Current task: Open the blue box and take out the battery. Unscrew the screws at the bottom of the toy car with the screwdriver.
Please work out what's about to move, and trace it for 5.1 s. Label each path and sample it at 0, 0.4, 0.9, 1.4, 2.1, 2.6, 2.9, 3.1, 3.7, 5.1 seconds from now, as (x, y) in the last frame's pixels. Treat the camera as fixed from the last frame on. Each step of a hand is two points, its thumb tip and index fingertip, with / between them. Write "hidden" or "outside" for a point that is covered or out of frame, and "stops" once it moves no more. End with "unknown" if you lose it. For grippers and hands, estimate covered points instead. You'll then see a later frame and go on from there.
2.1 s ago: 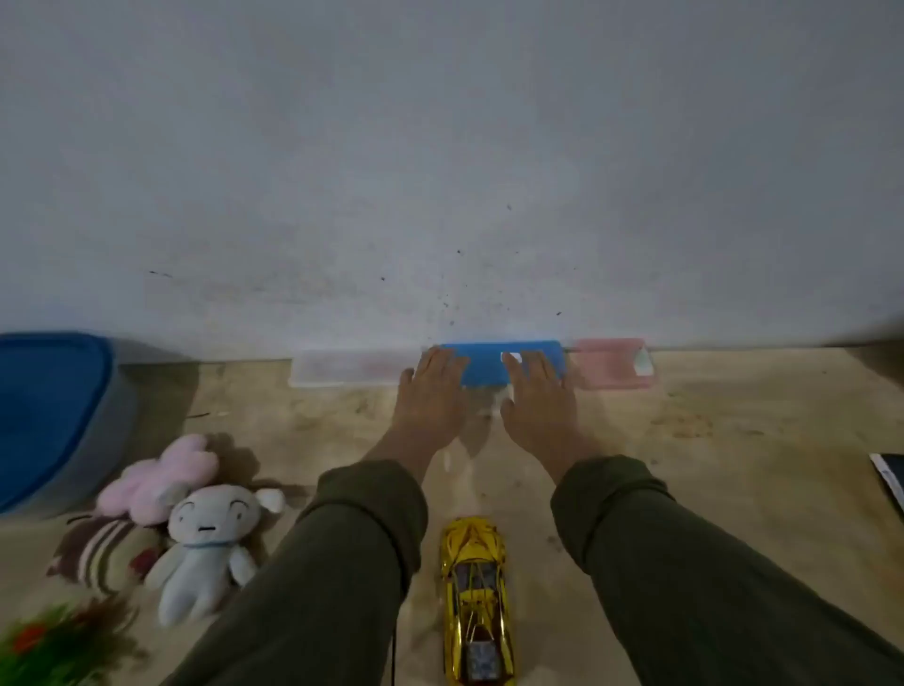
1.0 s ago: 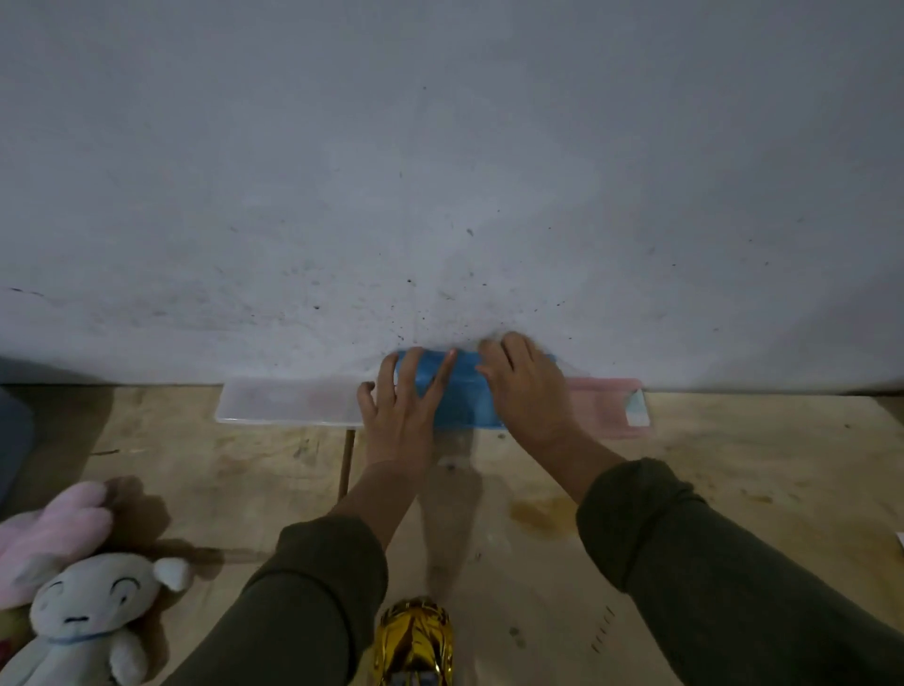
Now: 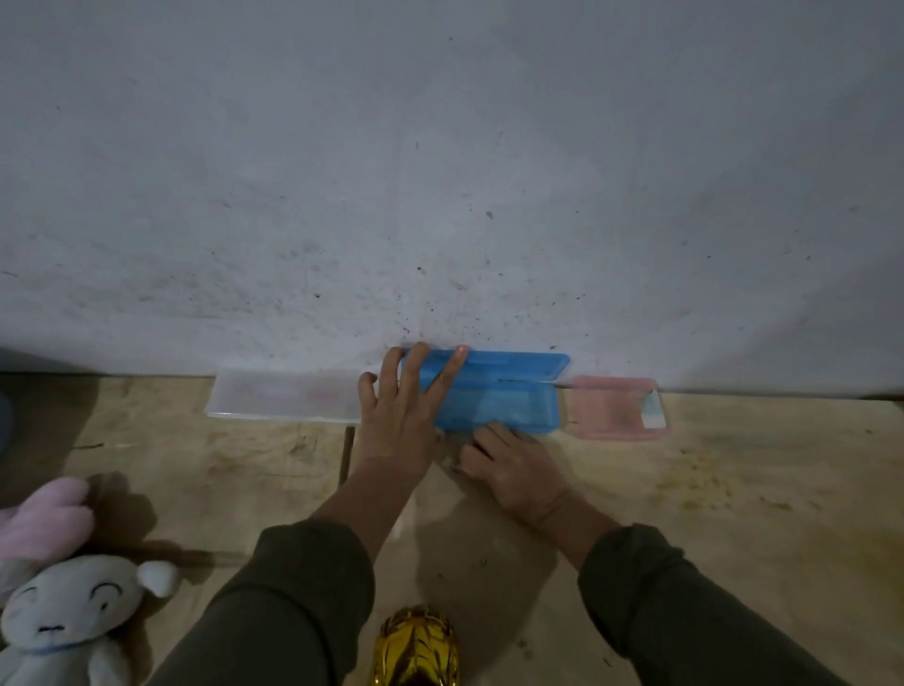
clear plastic box: (287, 395) (287, 395) (287, 395) (287, 395) (291, 394) (292, 396) (280, 399) (290, 396) (290, 401) (285, 415)
red and clear screwdriver: hidden hidden hidden hidden hidden hidden (300, 396) (300, 396) (280, 416) (571, 674)
left hand: (444, 420)/(454, 343) (441, 427)/(453, 347) (430, 459)/(434, 398) (392, 430)/(394, 377) (244, 407)/(255, 366) (247, 404)/(257, 362) (232, 412)/(229, 345) (231, 441)/(221, 361) (230, 414)/(187, 337) (458, 682)/(435, 582)
right hand: (460, 453)/(472, 451) (459, 451)/(458, 406) (477, 424)/(484, 389) (457, 420)/(467, 378) (326, 449)/(306, 382) (336, 438)/(315, 376) (318, 402)/(294, 360) (311, 393)/(299, 357) (280, 431)/(291, 408) outside/(561, 617)

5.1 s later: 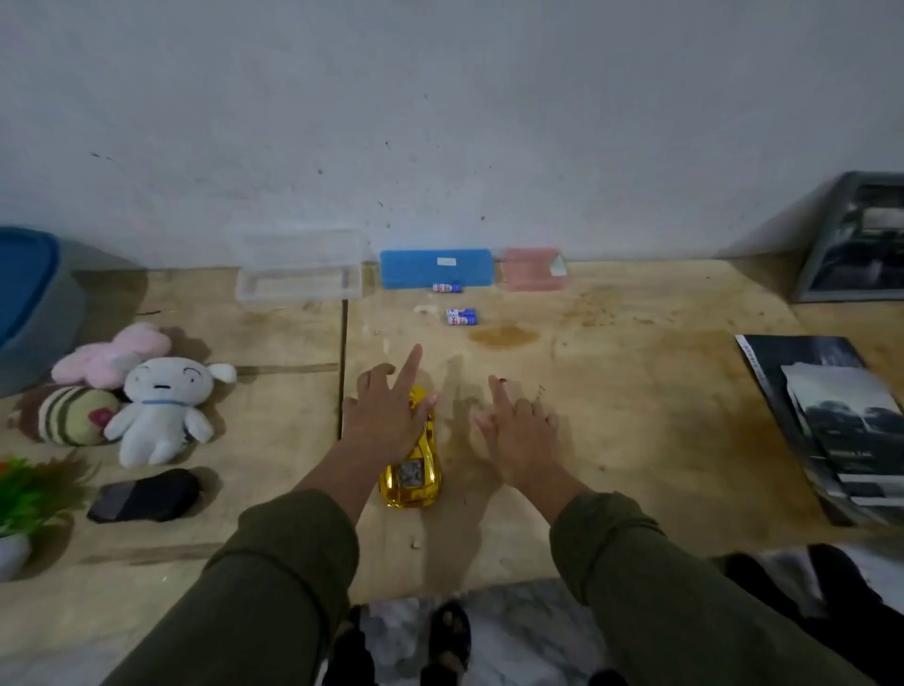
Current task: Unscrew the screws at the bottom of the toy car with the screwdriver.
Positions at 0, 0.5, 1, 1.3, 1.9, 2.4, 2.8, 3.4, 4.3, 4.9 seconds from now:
gold toy car: (411, 453) (407, 448) (409, 409) (397, 381) (415, 381) (423, 395) (425, 388) (420, 383) (421, 376) (421, 363)
red and clear screwdriver: (506, 403) (505, 430) hidden hidden hidden (518, 459) (499, 328) (470, 317) (467, 304) (426, 280)
black battery cover: hidden hidden hidden hidden (405, 387) (420, 397) (425, 390) (420, 385) (420, 377) (418, 363)
left hand: (432, 390)/(413, 341) (456, 462)/(417, 383) (452, 420)/(384, 326) (410, 370)/(351, 294) (410, 392)/(403, 332) (430, 416)/(418, 358) (438, 413)/(418, 353) (434, 407)/(411, 346) (436, 400)/(412, 338) (435, 386)/(410, 328)
right hand: (482, 408)/(497, 373) (483, 432)/(493, 398) (412, 354)/(420, 308) (393, 302)/(399, 269) (415, 318)/(425, 295) (498, 422)/(503, 384) (516, 309)/(547, 268) (489, 294)/(508, 258) (480, 280)/(495, 241) (405, 263)/(416, 240)

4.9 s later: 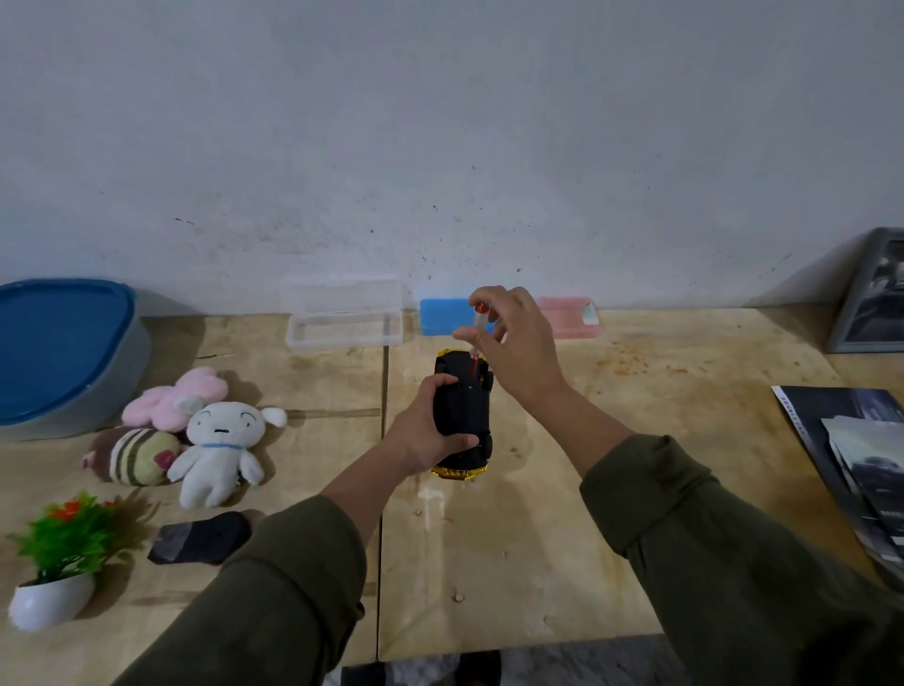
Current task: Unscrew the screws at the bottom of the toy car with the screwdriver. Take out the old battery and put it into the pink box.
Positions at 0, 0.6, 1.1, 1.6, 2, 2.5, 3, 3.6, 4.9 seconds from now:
gold toy car: (462, 413) (467, 409) (472, 418) (471, 419) (478, 415) (478, 420) (453, 427) (460, 465) (507, 445)
red and clear screwdriver: (477, 341) (490, 334) (509, 352) (514, 356) (521, 351) (525, 346) (546, 470) hidden (566, 566)
black battery cover: (463, 416) (469, 410) (478, 421) (477, 423) (484, 419) (485, 422) (460, 428) (462, 468) (607, 534)
left hand: (480, 439)/(455, 381) (481, 435)/(458, 379) (491, 446)/(463, 388) (487, 446)/(462, 391) (494, 447)/(467, 388) (495, 453)/(469, 392) (471, 455)/(443, 399) (472, 498)/(451, 433) (530, 480)/(488, 398)
right hand: (459, 326)/(468, 303) (471, 315)/(471, 296) (489, 320)/(478, 296) (477, 328)/(473, 304) (480, 327)/(477, 300) (498, 311)/(485, 291) (519, 414)/(528, 379) (467, 452)/(472, 426) (530, 442)/(525, 424)

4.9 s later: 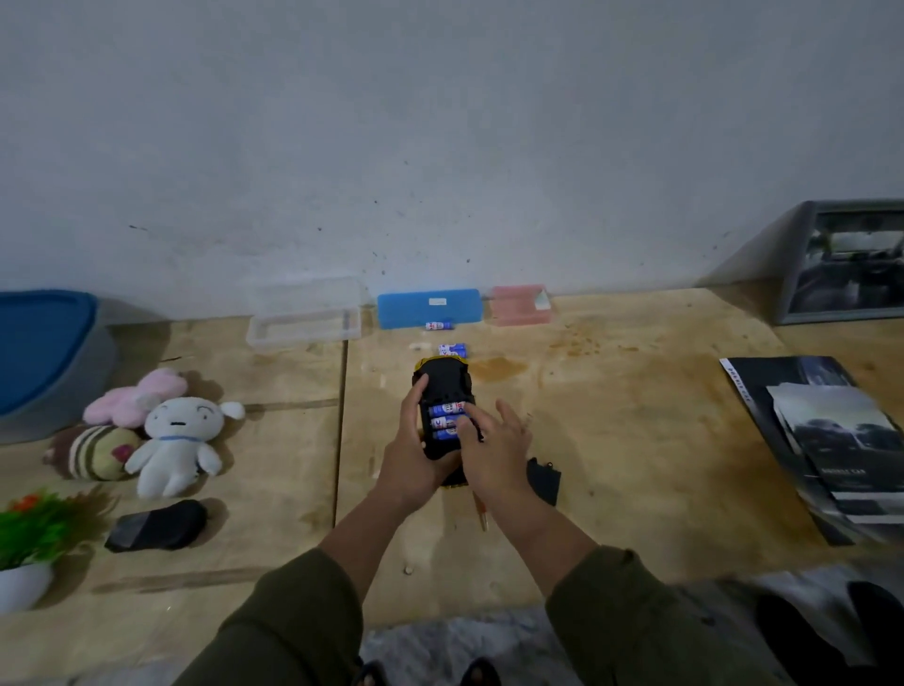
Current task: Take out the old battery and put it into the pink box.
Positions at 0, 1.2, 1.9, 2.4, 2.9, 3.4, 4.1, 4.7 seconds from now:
gold toy car: (446, 419) (453, 422) (451, 449) (461, 459) (435, 410) (429, 414) (443, 406) (447, 417)
blue AA battery: (448, 409) (454, 407) (491, 433) (493, 418) (494, 402) (493, 415) (483, 424) (458, 417)
blue AA battery: (448, 421) (452, 422) (454, 447) (456, 450) (495, 407) (493, 416) (485, 428) (462, 422)
blue AA battery: (448, 434) (455, 435) (452, 459) (452, 466) (436, 426) (432, 426) (445, 420) (422, 418)
left hand: (469, 450)/(426, 376) (465, 460)/(433, 371) (461, 487)/(434, 380) (472, 496)/(439, 386) (453, 446)/(390, 359) (446, 450)/(385, 362) (457, 446)/(405, 351) (455, 453)/(407, 362)
right hand: (465, 413)/(466, 399) (471, 408)/(467, 390) (470, 467)/(434, 437) (457, 468)/(448, 440) (449, 401)/(456, 398) (451, 421)/(450, 429) (455, 416)/(457, 397) (428, 412)/(413, 391)

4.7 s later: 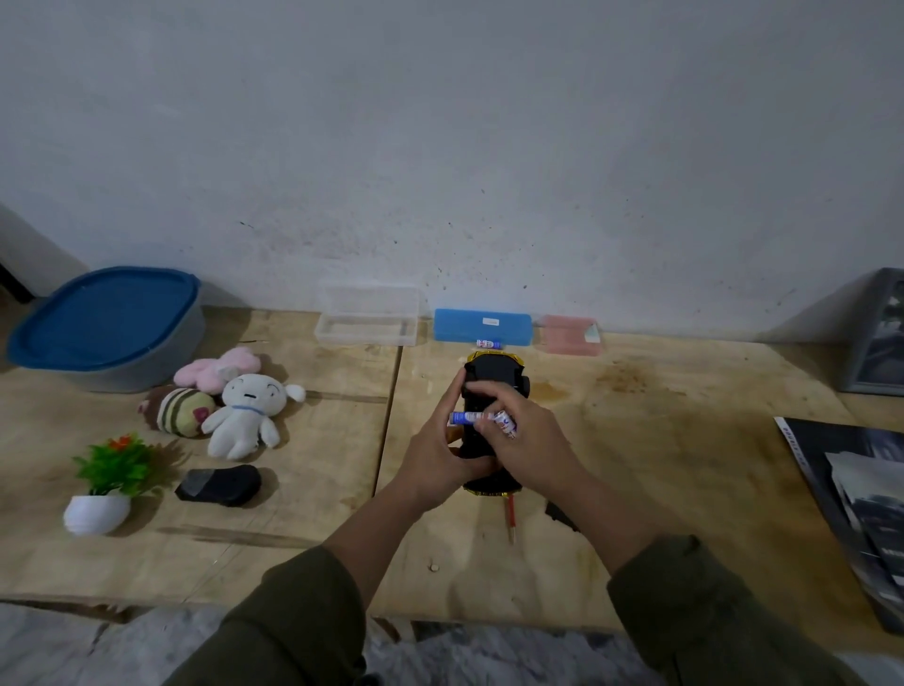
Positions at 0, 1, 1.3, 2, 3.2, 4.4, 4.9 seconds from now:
pink plastic box: (569, 335) (569, 335) (569, 335) (569, 335) (571, 325) (575, 316) (583, 318)
gold toy car: (493, 423) (470, 419) (462, 437) (446, 484) hidden hidden hidden
blue AA battery: (504, 423) (498, 376) (508, 390) (485, 448) hidden (564, 342) (594, 327)
blue AA battery: (507, 429) (497, 381) (507, 395) (486, 451) hidden hidden (574, 341)
blue AA battery: (470, 419) (499, 371) (511, 384) (484, 445) hidden hidden (566, 329)
left hand: (496, 458)/(462, 367) (486, 451)/(420, 368) (466, 436)/(432, 382) (474, 493)/(416, 431) (555, 348)/(549, 325) (564, 338)/(565, 283) (562, 334)/(563, 290)
right hand: (477, 414)/(465, 393) (442, 384)/(488, 350) (458, 402)/(481, 373) (464, 448)/(464, 415) (577, 380)/(576, 350) (554, 350)/(557, 330) (590, 319)/(604, 298)

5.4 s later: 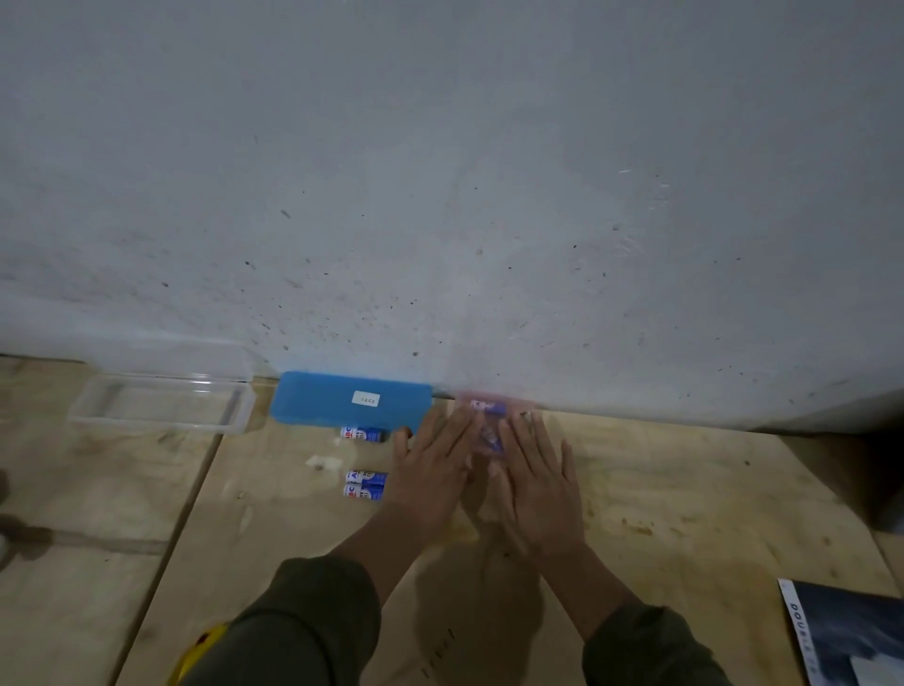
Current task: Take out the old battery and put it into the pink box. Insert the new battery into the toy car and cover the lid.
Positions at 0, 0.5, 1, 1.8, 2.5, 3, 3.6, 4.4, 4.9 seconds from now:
gold toy car: (201, 655) (201, 655) (201, 655) (201, 655) (201, 655) outside (113, 662) (197, 588) (236, 549)
blue AA battery: (362, 434) (362, 434) (351, 434) (337, 502) (319, 584) outside (65, 678) (246, 544) (197, 543)
blue AA battery: (366, 478) (366, 478) (366, 478) (343, 528) (316, 588) outside outside (231, 554) (190, 547)
blue AA battery: (363, 492) (363, 492) hidden hidden (315, 596) outside outside (224, 566) (192, 552)
left hand: (473, 464)/(476, 405) (330, 480)/(319, 430) (307, 515)/(289, 447) (309, 517)/(289, 447) (240, 636)/(240, 562) outside outside/(2, 581) outside/(111, 515) outside/(166, 479)
right hand: (488, 463)/(506, 425) (360, 492)/(376, 456) (322, 488)/(352, 450) (341, 493)/(361, 462) (264, 619)/(289, 571) outside/(233, 667) outside (151, 551)/(226, 487) (100, 548)/(166, 503)

